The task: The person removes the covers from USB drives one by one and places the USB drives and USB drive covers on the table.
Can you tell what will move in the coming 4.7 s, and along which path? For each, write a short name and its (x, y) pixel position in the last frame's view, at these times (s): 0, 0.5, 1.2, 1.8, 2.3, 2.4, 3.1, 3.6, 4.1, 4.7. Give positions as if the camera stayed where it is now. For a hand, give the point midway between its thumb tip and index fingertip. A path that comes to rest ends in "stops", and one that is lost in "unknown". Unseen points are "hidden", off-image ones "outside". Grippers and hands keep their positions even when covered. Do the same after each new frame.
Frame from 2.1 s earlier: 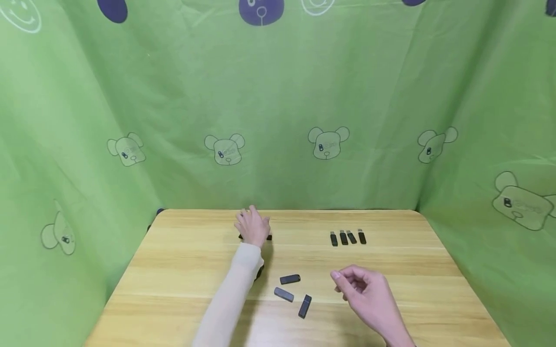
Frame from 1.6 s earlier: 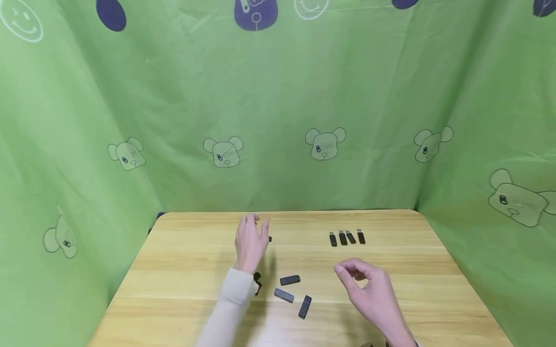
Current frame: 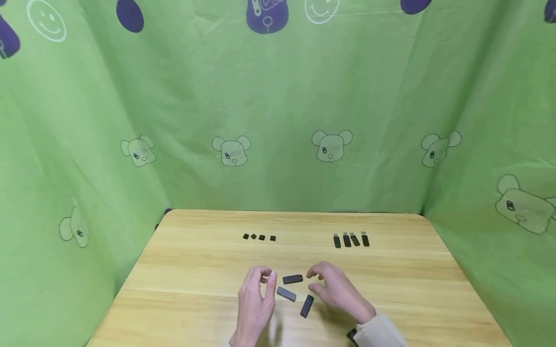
black USB drive with blue collar: (307, 307) (307, 307) (304, 307) (303, 302) (303, 276) (304, 270) (304, 263) (305, 262) (301, 267) (301, 270)
small black USB cap: (310, 298) (310, 298) (313, 305) (313, 301) (313, 279) (314, 273) (314, 266) (315, 268) (310, 272) (309, 277)
left hand: (288, 270) (289, 272) (289, 275) (287, 276) (289, 273) (290, 273) (293, 270) (296, 269) (308, 260) (309, 262)
right hand: (321, 282) (323, 293) (324, 305) (325, 302) (324, 280) (324, 275) (325, 267) (325, 268) (319, 273) (315, 276)

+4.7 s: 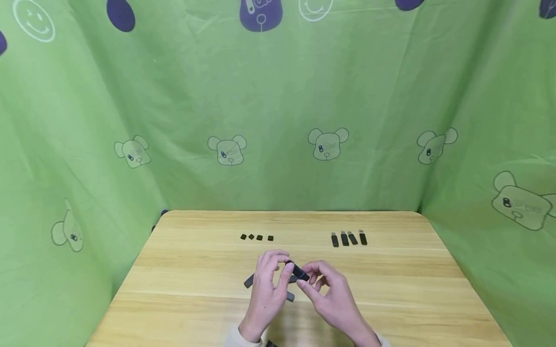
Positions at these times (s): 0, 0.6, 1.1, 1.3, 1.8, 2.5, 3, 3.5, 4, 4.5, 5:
black USB drive with blue collar: (297, 271) (300, 273) (299, 270) (300, 272) (303, 275) (300, 274) (301, 275) (300, 276) (295, 276) (298, 283) (301, 289)
small black USB cap: (306, 278) (310, 279) (312, 267) (312, 265) (307, 261) (297, 260) (298, 260) (297, 263) (289, 265) (288, 269) (217, 237)
left hand: (306, 262) (309, 266) (307, 270) (309, 274) (314, 278) (316, 281) (309, 272) (305, 265) (306, 265) (303, 269) (238, 238)
right hand: (312, 276) (315, 277) (318, 270) (319, 269) (317, 265) (310, 265) (311, 264) (310, 268) (305, 272) (303, 279) (312, 289)

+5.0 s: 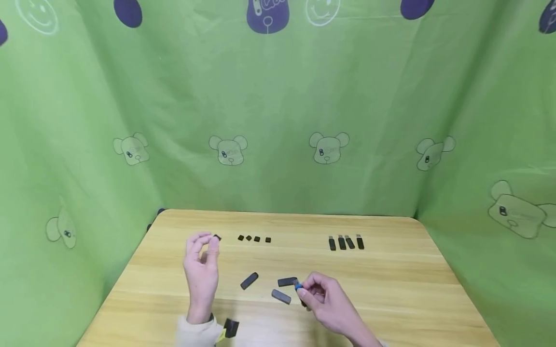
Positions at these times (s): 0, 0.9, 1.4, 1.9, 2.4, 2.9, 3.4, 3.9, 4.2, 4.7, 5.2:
black USB drive with blue collar: (301, 292) (328, 237) (332, 221) (324, 232) (324, 241) stops
small black USB cap: (217, 237) (256, 261) (262, 264) (263, 268) (266, 268) (267, 269) (267, 266) (268, 251) (269, 241) (276, 238) (280, 238)
left hand: (239, 239) (272, 262) (276, 263) (279, 267) (282, 267) (282, 269) (282, 267) (282, 253) (283, 242) (289, 238) (291, 238)
right hand: (312, 292) (342, 238) (346, 225) (338, 235) (338, 246) (340, 249) (341, 248) (347, 240) (343, 237) (342, 244) (336, 256)

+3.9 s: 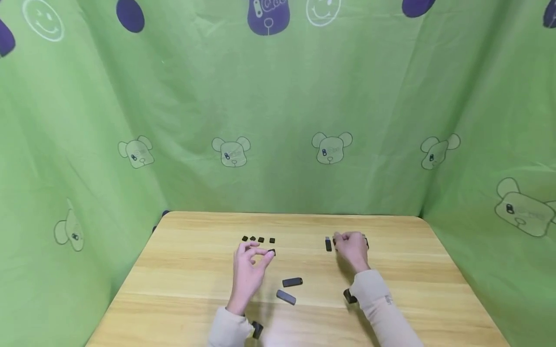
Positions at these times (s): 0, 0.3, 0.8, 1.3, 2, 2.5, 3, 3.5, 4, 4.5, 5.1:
small black USB cap: (272, 252) (273, 241) (279, 238) stops
left hand: (286, 253) (286, 243) (292, 238) (295, 238) (293, 241) (293, 241) (292, 235) (291, 232) (285, 256) (283, 266) (285, 272)
right hand: (351, 240) (347, 237) (346, 244) (340, 256) (334, 275) (336, 277) (340, 275) (340, 267) (337, 262) (326, 260) (316, 269)

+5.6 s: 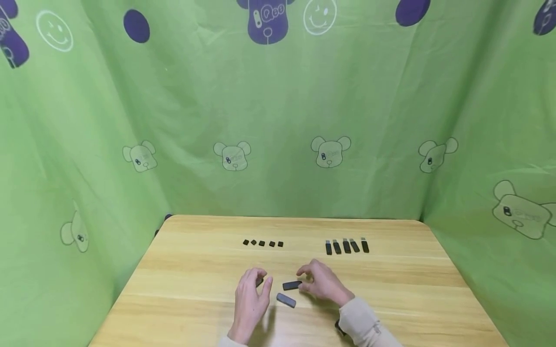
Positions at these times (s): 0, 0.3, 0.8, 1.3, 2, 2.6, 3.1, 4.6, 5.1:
black USB drive: (295, 285) (295, 285) (295, 285) (298, 280) (302, 260) (300, 261) (295, 266) (292, 277) (290, 276)
small black USB cap: (286, 286) (286, 286) (286, 285) (289, 278) (294, 259) (291, 260) (284, 264) stops
left hand: (283, 275) (282, 275) (283, 275) (282, 275) (285, 272) (297, 264) stops
right hand: (312, 280) (312, 285) (311, 285) (315, 282) (319, 263) (317, 264) (311, 268) (307, 285) (306, 284)

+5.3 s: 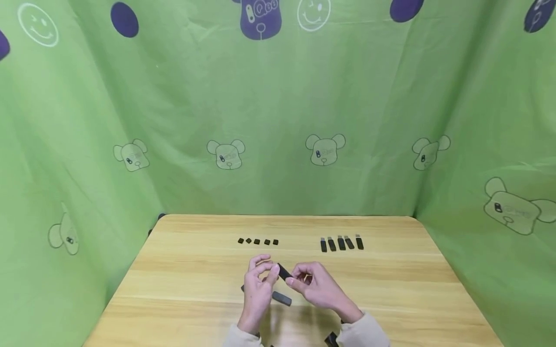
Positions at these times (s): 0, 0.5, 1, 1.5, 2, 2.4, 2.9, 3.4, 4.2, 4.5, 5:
black USB drive: (285, 275) (291, 271) (328, 262) (328, 233) (318, 234) (316, 242) stops
small black USB cap: (278, 266) (284, 262) (225, 236) (249, 253) (247, 261) (254, 263) (261, 263) (265, 259) (281, 245) (282, 241) (285, 242)
left hand: (294, 265) (300, 261) (246, 236) (264, 254) (261, 261) (268, 263) (274, 263) (278, 259) (294, 244) stops
right hand: (302, 282) (307, 278) (344, 266) (341, 238) (332, 239) (328, 246) (328, 251) (328, 251) (329, 250) (331, 260) (328, 275)

